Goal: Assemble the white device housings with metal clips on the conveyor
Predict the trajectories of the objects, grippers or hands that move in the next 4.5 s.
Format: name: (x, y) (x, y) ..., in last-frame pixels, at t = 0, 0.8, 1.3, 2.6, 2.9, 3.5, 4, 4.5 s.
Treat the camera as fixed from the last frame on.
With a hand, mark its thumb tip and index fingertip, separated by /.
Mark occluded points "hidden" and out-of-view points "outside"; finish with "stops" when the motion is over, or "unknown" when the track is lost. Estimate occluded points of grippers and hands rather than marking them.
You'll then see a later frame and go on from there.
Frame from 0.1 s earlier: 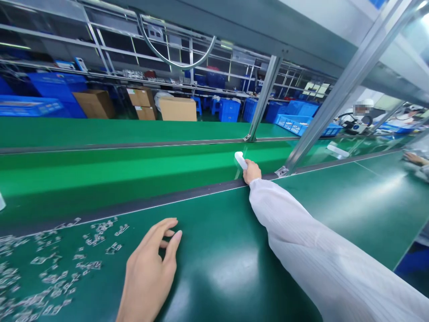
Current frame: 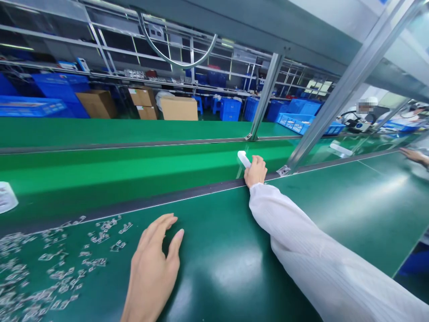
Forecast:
white device housing: (245, 160) (280, 163) stops
white device housing: (7, 197) (7, 197) (7, 197) (81, 186) (153, 202) (215, 216) (211, 229) (188, 229)
left hand: (182, 229)/(179, 219) (177, 238)/(181, 229) (176, 240)/(181, 229) (85, 182)/(79, 184) (147, 218)/(140, 212) (196, 246)/(198, 235) (198, 240)/(200, 223) (197, 240)/(199, 214)
right hand: (244, 168)/(247, 158) (186, 241)/(184, 232) (187, 241)/(183, 232) (193, 232)/(189, 226) (223, 195)/(215, 191) (218, 196)/(210, 200) (213, 203)/(203, 220) (207, 215)/(198, 206)

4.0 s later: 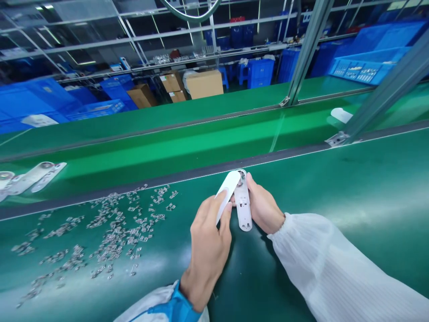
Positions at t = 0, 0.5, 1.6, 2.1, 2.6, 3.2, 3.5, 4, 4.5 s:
white device housing: hidden hidden hidden (209, 206) (193, 207) hidden hidden (213, 210) (205, 188)
left hand: (229, 207)/(231, 192) (229, 207)/(229, 184) (224, 198)/(229, 185) (235, 209)/(233, 216) (228, 207)/(228, 208) (224, 200)/(236, 217) (219, 196)/(233, 222) (255, 235)/(255, 219) (218, 207)/(223, 194)
right hand: (243, 174)/(234, 190) (237, 185)/(227, 176) (234, 186)/(235, 181) (247, 174)/(232, 180) (247, 175)/(229, 179) (232, 190)/(220, 195) (227, 202)/(226, 201) (234, 187)/(247, 193) (226, 186)/(237, 181)

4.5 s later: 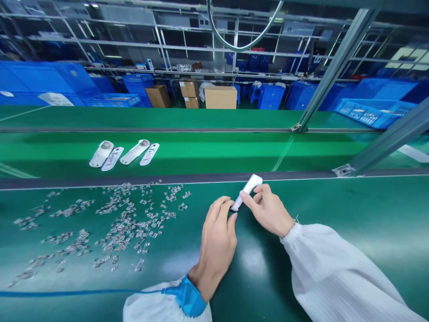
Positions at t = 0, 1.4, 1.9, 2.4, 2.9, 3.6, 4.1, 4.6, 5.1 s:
white device housing: (247, 191) (346, 148) stops
white device housing: (139, 152) (163, 153) (205, 161) (254, 203) (277, 205) (264, 191) (260, 196) (269, 196) (259, 200)
left hand: (231, 214)/(236, 202) (167, 152)/(160, 149) (193, 169)/(192, 165) (251, 227)/(247, 211) (247, 218)/(248, 201) (243, 216)/(243, 194) (245, 213)/(245, 197) (242, 216)/(241, 209) (242, 213)/(239, 220)
right hand: (240, 195)/(249, 192) (244, 204)/(245, 200) (261, 188)/(256, 179) (263, 184)/(246, 185) (255, 187)/(253, 207) (254, 193)/(243, 184) (247, 195)/(245, 189) (268, 184)/(247, 187) (264, 187)/(246, 188)

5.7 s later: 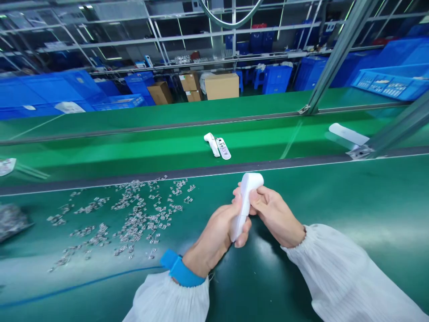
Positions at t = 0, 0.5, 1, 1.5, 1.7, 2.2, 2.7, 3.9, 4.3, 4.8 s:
white device housing: (244, 203) (277, 195) (298, 140) (285, 138) stops
white device housing: (216, 146) (216, 146) (216, 146) (229, 132) (239, 136) (201, 188) (242, 209) (266, 196) (284, 190) (283, 192)
left hand: (238, 195)/(253, 214) (280, 229)/(279, 216) (241, 202)/(236, 188) (229, 202)/(231, 193) (226, 205)/(229, 198) (191, 188)/(193, 190) (177, 196)/(177, 195) (229, 211)/(229, 218) (254, 201)/(251, 195) (245, 203)/(246, 202)
right hand: (249, 188)/(239, 189) (256, 180)/(263, 185) (269, 155)/(273, 153) (234, 139)/(240, 136) (231, 135)/(236, 130) (244, 158)/(243, 168) (255, 184)/(249, 195) (268, 172)/(260, 181) (278, 166)/(269, 174) (274, 168)/(261, 178)

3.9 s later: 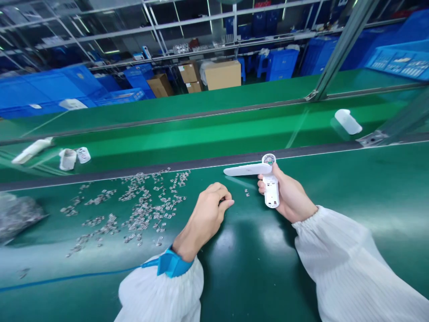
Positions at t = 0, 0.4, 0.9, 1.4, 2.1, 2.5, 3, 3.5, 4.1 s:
white device housing: (269, 181) (282, 175) (277, 178) (269, 182) (266, 180) (272, 190) (260, 184) (253, 176) (249, 179)
small metal clip: (246, 191) (246, 191) (250, 190) (269, 204) hidden hidden hidden hidden hidden
left hand: (232, 200)/(232, 207) (257, 190)/(254, 184) (248, 192)/(248, 191) (264, 201)/(272, 207) (246, 194)/(247, 189) (246, 191)/(243, 178) (248, 192)/(252, 179) (249, 195)/(245, 173) (250, 191)/(243, 175)
right hand: (271, 161)/(263, 170) (282, 154)/(272, 162) (277, 156)/(264, 167) (271, 162)/(259, 175) (268, 163)/(254, 171) (265, 163)/(262, 182) (264, 166)/(249, 178) (254, 178)/(247, 163) (251, 180)/(245, 168)

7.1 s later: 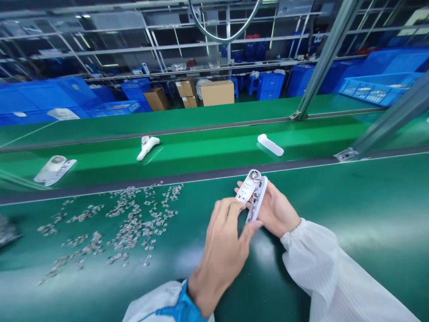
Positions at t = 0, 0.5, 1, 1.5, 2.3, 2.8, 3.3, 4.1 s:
white device housing: (251, 192) (260, 202) (246, 196) (251, 192) (251, 197) (247, 200) (244, 199) (251, 195)
left hand: (254, 219)/(248, 209) (249, 211)/(243, 199) (242, 211)/(242, 194) (250, 218)/(244, 192) (241, 202)/(251, 198) (247, 213)/(246, 215) (244, 211)/(244, 213) (245, 215)/(243, 200)
right hand: (262, 177)/(248, 179) (261, 177)/(254, 191) (250, 192)/(240, 185) (254, 190)/(243, 183) (253, 190)/(247, 177) (264, 182)/(245, 188) (265, 181)/(246, 183) (264, 182)/(249, 184)

